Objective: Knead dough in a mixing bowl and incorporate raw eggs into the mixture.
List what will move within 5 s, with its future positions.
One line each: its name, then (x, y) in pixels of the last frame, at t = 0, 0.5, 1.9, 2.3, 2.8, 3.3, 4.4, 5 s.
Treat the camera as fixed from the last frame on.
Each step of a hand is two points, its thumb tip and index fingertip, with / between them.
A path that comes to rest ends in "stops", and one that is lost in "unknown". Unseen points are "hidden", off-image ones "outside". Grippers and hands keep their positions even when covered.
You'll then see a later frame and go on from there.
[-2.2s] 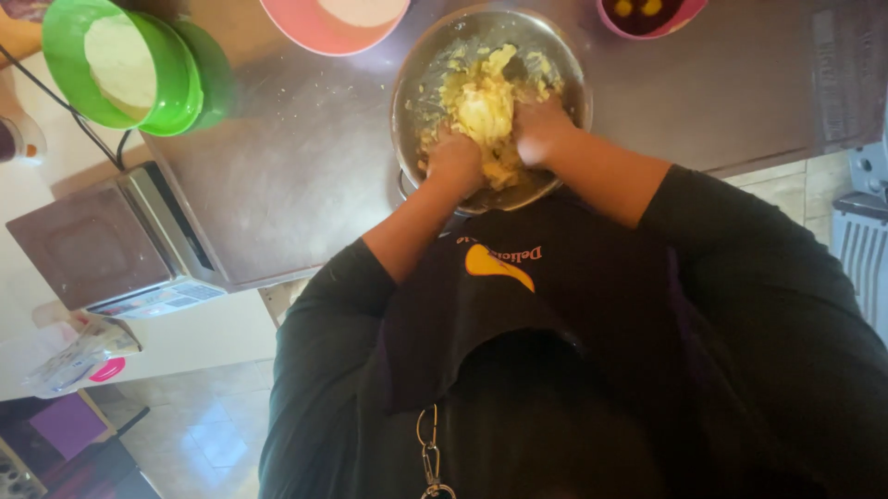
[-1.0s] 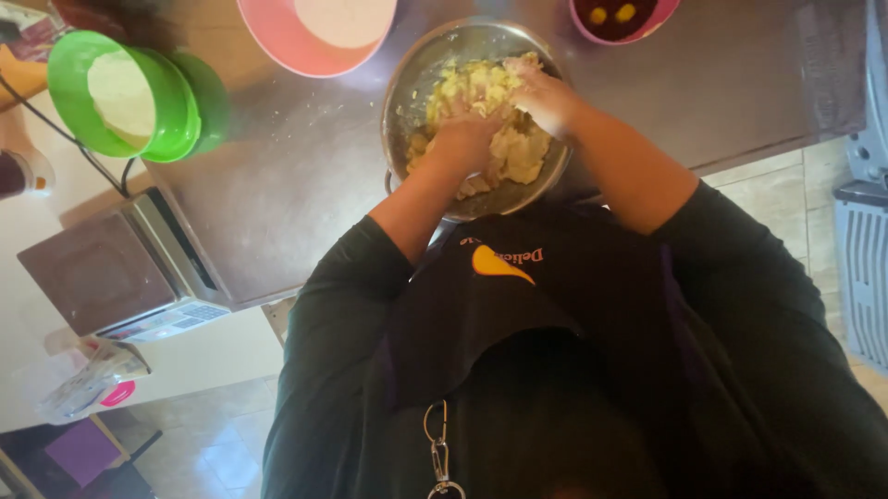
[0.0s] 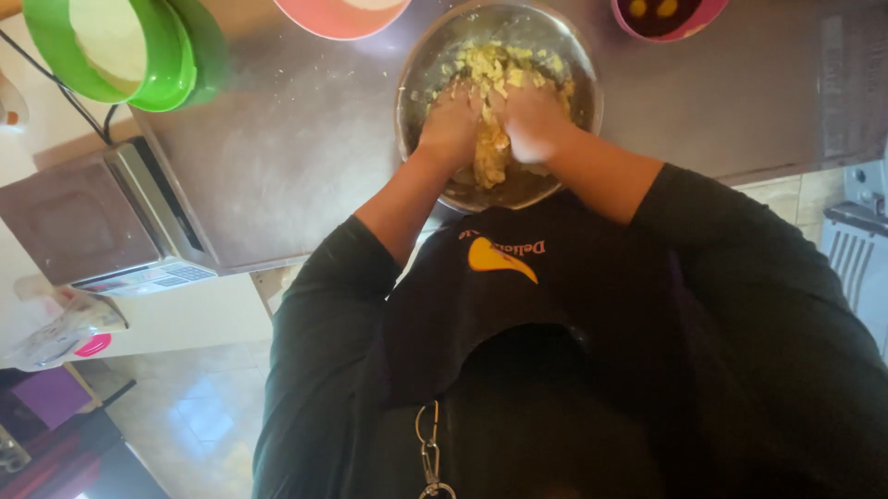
yellow dough: (490, 111) (485, 128) (487, 122) (487, 119) (504, 110) (505, 110) (493, 118) (487, 119)
left hand: (467, 133)/(475, 90) (456, 154)/(463, 94) (477, 181)/(466, 174) (509, 174)/(495, 174) (484, 152)/(474, 88) (490, 112)/(501, 95) (482, 116)/(478, 97) (453, 162)/(465, 102)
right hand: (522, 132)/(500, 106) (525, 123)/(506, 113) (507, 149)/(539, 130) (501, 143)/(508, 137) (522, 135)/(524, 109) (521, 146)/(521, 71) (512, 107)/(503, 101) (539, 166)/(516, 109)

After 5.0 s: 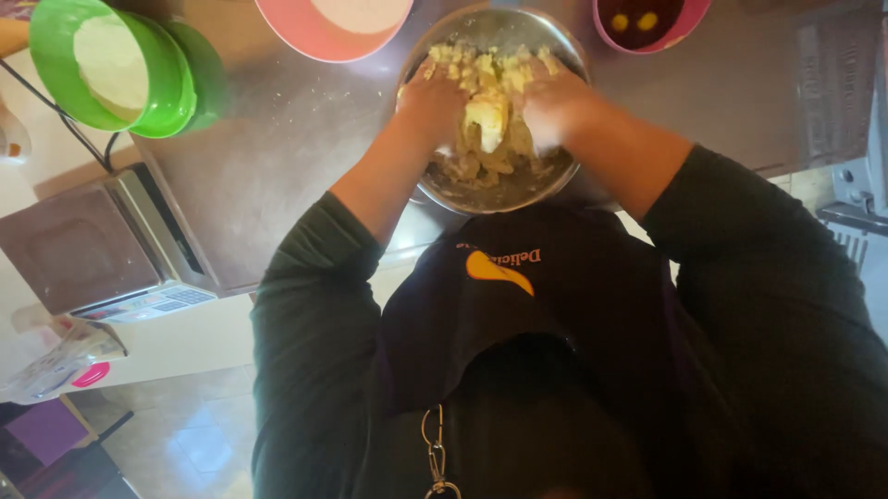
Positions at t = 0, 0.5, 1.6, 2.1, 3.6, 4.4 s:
yellow dough: (486, 114) (499, 125) (508, 91) (491, 96) (479, 109) (471, 107)
left hand: (453, 157)/(463, 97) (509, 182)/(488, 180) (496, 124)/(491, 107) (481, 141)/(484, 102) (491, 184)/(469, 112) (455, 165)/(431, 138)
right hand: (539, 159)/(514, 102) (528, 143)/(529, 128) (531, 120)/(532, 47) (507, 168)/(498, 111) (517, 130)/(493, 91) (518, 126)/(521, 110)

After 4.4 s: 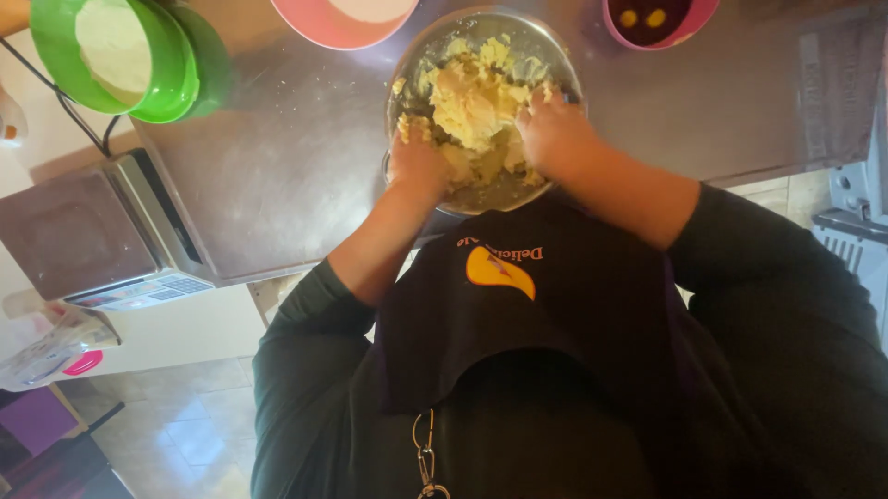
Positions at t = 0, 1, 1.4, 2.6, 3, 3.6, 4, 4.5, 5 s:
yellow dough: (476, 108) (481, 106) (489, 115) (477, 114) (490, 109) (496, 139) (464, 131) (445, 136) (457, 135)
small magenta egg bowl: (659, 15) (659, 15) (659, 15) (659, 15) (659, 15) (659, 15) (659, 15) (659, 15) (585, 6)
left hand: (457, 166)/(433, 138) (462, 143)/(449, 101) (471, 116)/(469, 92) (497, 145)/(504, 145) (470, 165)/(461, 126) (493, 118)/(528, 53) (458, 124)/(457, 129) (416, 156)/(419, 119) (455, 150)/(441, 128)
right hand: (523, 129)/(526, 113) (533, 135)/(493, 48) (511, 124)/(500, 99) (562, 114)/(540, 59) (502, 154)/(522, 91) (506, 107)/(488, 108) (497, 126)/(484, 119) outside (644, 40)/(639, 23)

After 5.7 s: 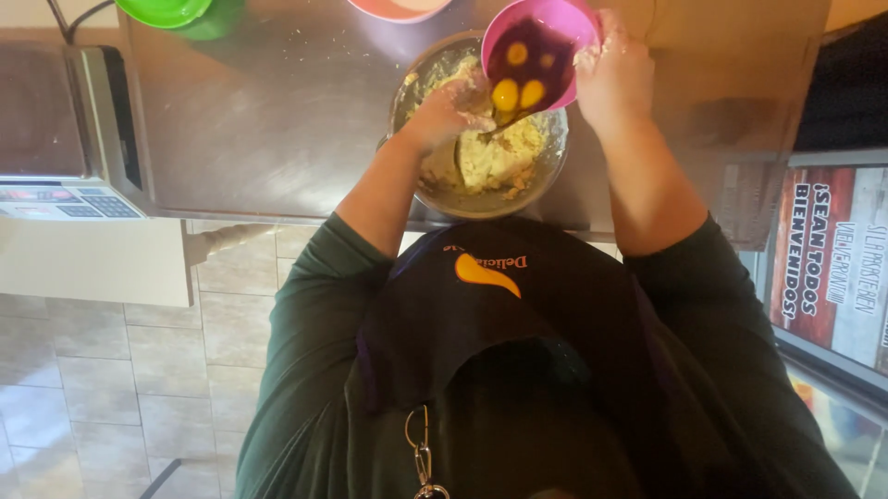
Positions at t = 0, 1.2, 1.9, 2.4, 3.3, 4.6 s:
yellow dough: (483, 147) (488, 138) (467, 126) (462, 136) (465, 142) (482, 128)
small magenta egg bowl: (542, 53) (581, 45) (673, 71) (695, 66) stops
left hand: (489, 128)/(487, 87) (504, 153)/(510, 119) (486, 156)/(491, 133) (410, 146)/(435, 125) (435, 157)/(453, 121) (461, 92)/(435, 100)
right hand: (592, 54)/(596, 17) (617, 74)/(607, 69) (700, 96)/(701, 99) (545, 126)/(547, 94) (507, 133)/(484, 126) (501, 64)/(510, 64)

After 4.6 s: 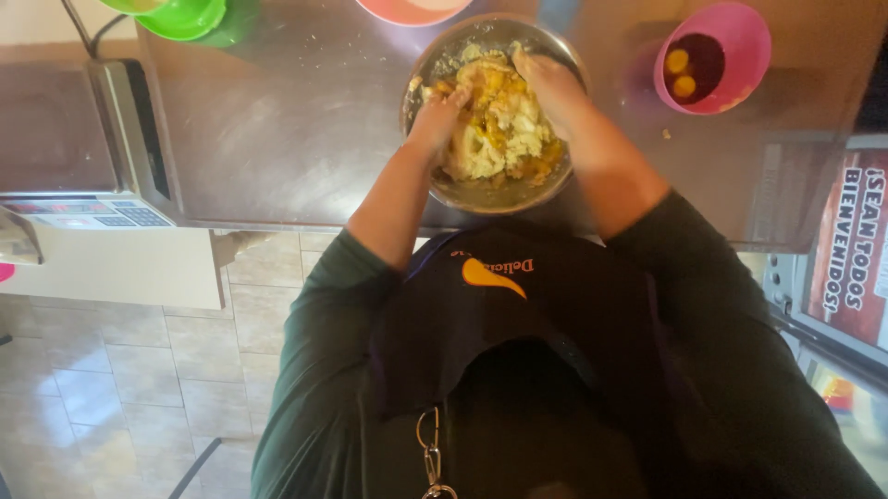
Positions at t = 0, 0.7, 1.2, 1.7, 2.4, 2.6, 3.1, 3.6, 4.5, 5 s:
yellow dough: (493, 122) (495, 129) (492, 129) (498, 130) (504, 134) (507, 110) (495, 124) (496, 139) (493, 132) (494, 126)
left hand: (470, 86)/(445, 94) (472, 175)/(471, 147) (461, 127)/(468, 117) (488, 99)/(461, 75) (485, 164)/(484, 135) (481, 128)/(480, 97) (481, 149)/(465, 128) (493, 93)/(498, 90) (473, 139)/(466, 134) (466, 153)/(460, 154)
right hand: (511, 56)/(522, 54) (514, 185)/(501, 159) (506, 130)/(509, 128) (524, 84)/(525, 60) (523, 189)/(516, 167) (517, 122)/(520, 96) (539, 136)/(511, 106) (510, 106)/(497, 91) (503, 127)/(510, 138) (527, 163)/(526, 152)

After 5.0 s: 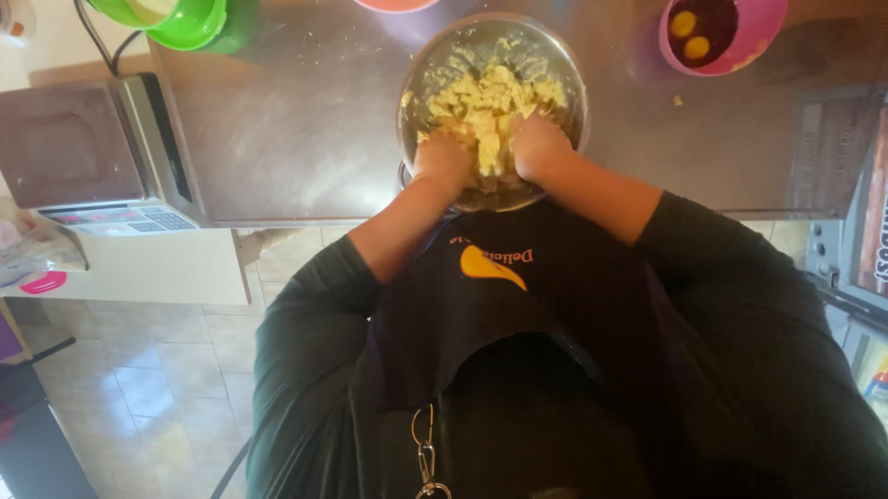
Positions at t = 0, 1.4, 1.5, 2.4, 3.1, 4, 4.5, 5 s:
left hand: (462, 153)/(457, 153) (479, 149)/(471, 135) (481, 161)/(477, 121) (448, 53)/(461, 61) (470, 121)/(473, 90) (449, 74)/(453, 75) (472, 158)/(472, 109) (474, 144)/(474, 117)
right hand: (525, 157)/(524, 146) (509, 152)/(513, 93) (507, 158)/(505, 105) (499, 64)/(503, 59) (512, 118)/(513, 126) (487, 86)/(487, 75) (521, 145)/(496, 128) (520, 131)/(520, 119)

